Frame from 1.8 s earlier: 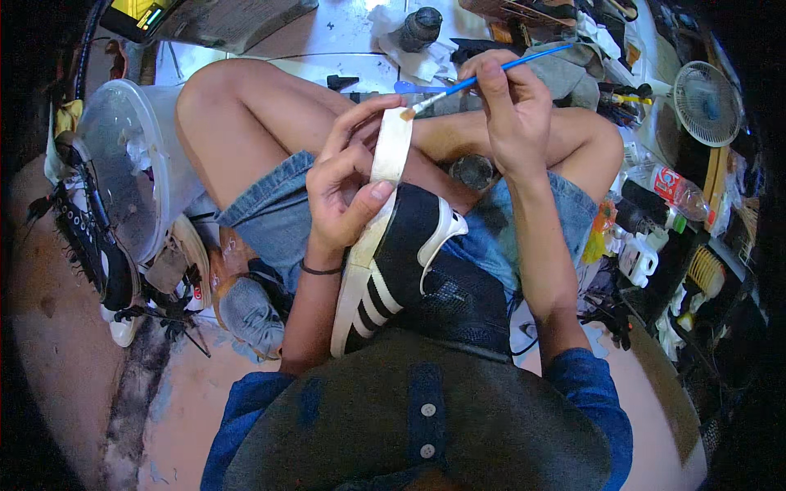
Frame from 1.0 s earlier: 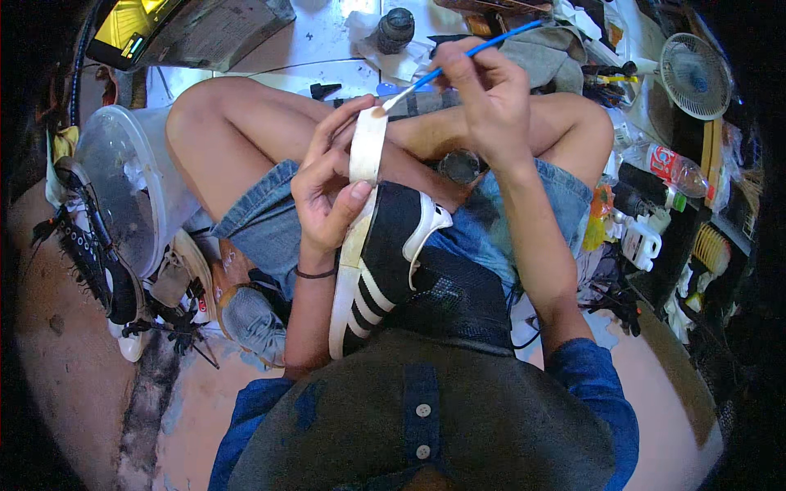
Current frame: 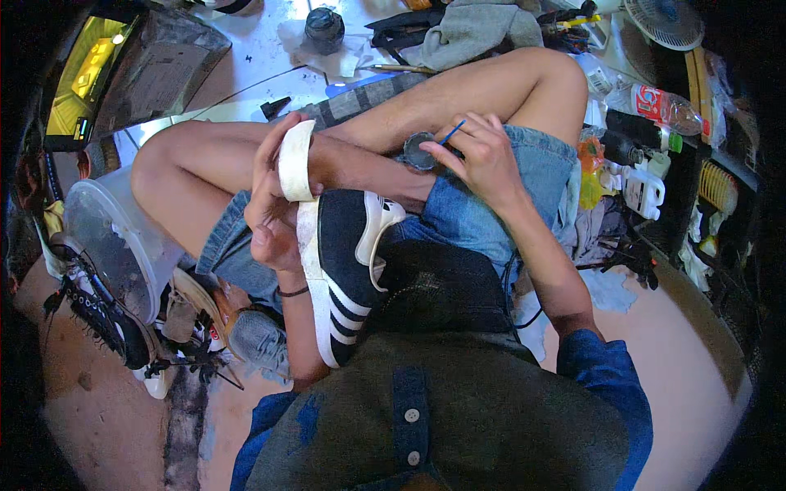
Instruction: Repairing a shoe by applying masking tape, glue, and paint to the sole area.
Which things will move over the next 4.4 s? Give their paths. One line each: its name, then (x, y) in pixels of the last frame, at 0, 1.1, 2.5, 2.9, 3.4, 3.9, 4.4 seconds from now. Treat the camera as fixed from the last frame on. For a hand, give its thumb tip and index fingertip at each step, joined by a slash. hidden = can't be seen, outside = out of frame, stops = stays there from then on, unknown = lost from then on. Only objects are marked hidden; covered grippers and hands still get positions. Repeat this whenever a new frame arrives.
blue-handled paintbrush: (451, 133) (410, 96) (369, 83) (357, 63) (421, 38) (452, 140) (460, 136)
left hand: (248, 225)/(318, 180) (262, 236)/(316, 198) (276, 237)/(312, 201) (279, 237)/(312, 199) (281, 231)/(314, 196) (278, 242)/(298, 135) (275, 246)/(316, 182)
right hand: (430, 149)/(446, 144) (419, 78)/(408, 82) (354, 68)/(351, 85) (341, 53)/(340, 61) (405, 30)/(402, 41) (434, 149)/(447, 142) (436, 148)/(452, 141)

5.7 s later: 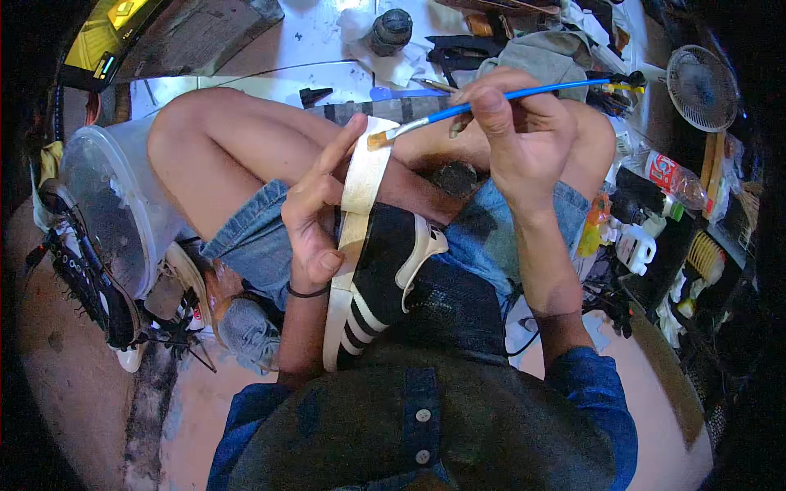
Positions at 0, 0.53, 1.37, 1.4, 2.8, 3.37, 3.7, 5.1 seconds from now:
blue-handled paintbrush: (489, 102) (485, 105) (485, 102) (486, 101) (525, 111) (536, 158) (518, 151) (513, 163)
left hand: (329, 260)/(353, 207) (331, 259)/(354, 207) (306, 218)/(368, 194) (302, 204)/(371, 188) (352, 158)/(409, 170) (350, 145)/(407, 147) (350, 143)/(405, 142) (352, 143)/(400, 141)
right hand: (474, 97)/(462, 88) (471, 97)/(464, 92) (459, 99)/(459, 91) (460, 98)/(459, 90) (508, 100)/(504, 94) (512, 143)/(513, 134) (489, 136)/(496, 130) (478, 137)/(489, 139)

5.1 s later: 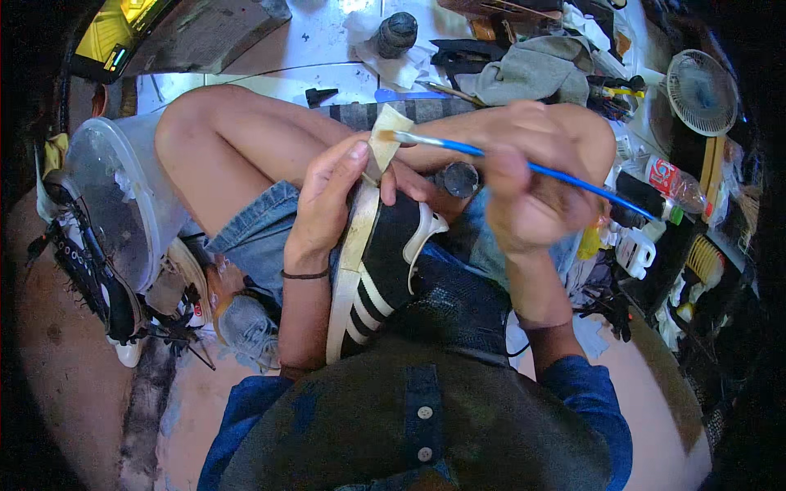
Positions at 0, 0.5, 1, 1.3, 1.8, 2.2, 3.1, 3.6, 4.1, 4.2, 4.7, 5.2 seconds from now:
blue-handled paintbrush: (516, 162) (511, 136) (620, 142) (625, 188) (597, 166) (644, 177) (509, 171) (537, 168) (529, 121) (543, 140) (516, 144) (578, 113)
left hand: (359, 141)/(406, 141) (364, 142)/(408, 139) (364, 143)/(409, 139) (366, 143)/(413, 141) (361, 141)/(408, 139) (364, 141)/(409, 138) (369, 142)/(412, 140) (373, 141)/(417, 139) stops
right hand: (482, 137)/(492, 139) (490, 123)/(495, 124) (617, 139)/(607, 134) (611, 189)/(593, 180) (595, 190)/(593, 189) (632, 180)/(615, 188) (504, 167)/(482, 159) (522, 163)/(507, 154) (491, 114)/(489, 112) (504, 119)/(497, 116) (496, 120)/(487, 115) (537, 101)/(527, 90)

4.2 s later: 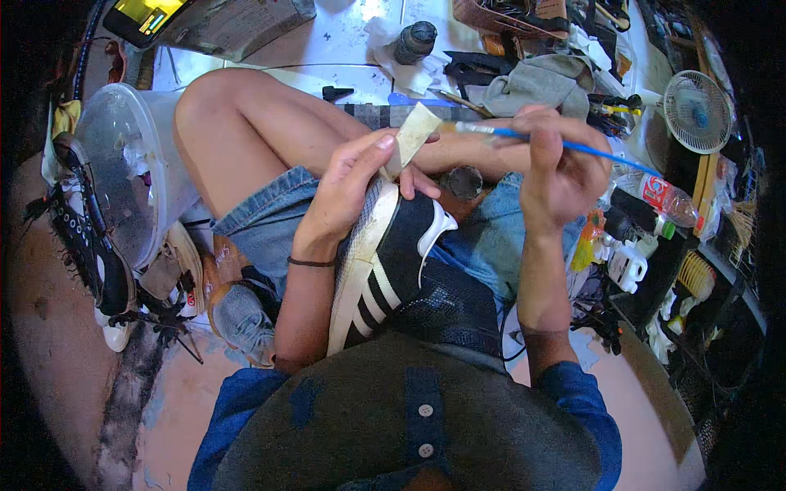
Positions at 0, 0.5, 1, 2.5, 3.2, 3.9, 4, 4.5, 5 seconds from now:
black sneaker with white stripes and a loose sole strip: (383, 260) (385, 261) (386, 259) (399, 267) (405, 271) (401, 273) (400, 272) (392, 281) (378, 269)
blue-handled paintbrush: (549, 141) (525, 144) (580, 122) (451, 128) (456, 149) (448, 159) (451, 152) (473, 196) (508, 123)
left hand: (389, 136)/(429, 143) (388, 137)/(427, 139) (393, 139)/(431, 143) (410, 277)/(438, 201) (387, 307)/(405, 188) (374, 288)/(400, 184) (371, 277)/(402, 184) (396, 260)/(406, 190) (383, 210)/(392, 183)
right hand: (516, 121)/(509, 118) (509, 121)/(500, 118) (544, 109)/(536, 100) (472, 166)/(426, 138) (469, 210)/(434, 168) (466, 207)/(418, 168) (470, 200)/(419, 159) (441, 258)/(442, 201) (478, 123)/(479, 111)

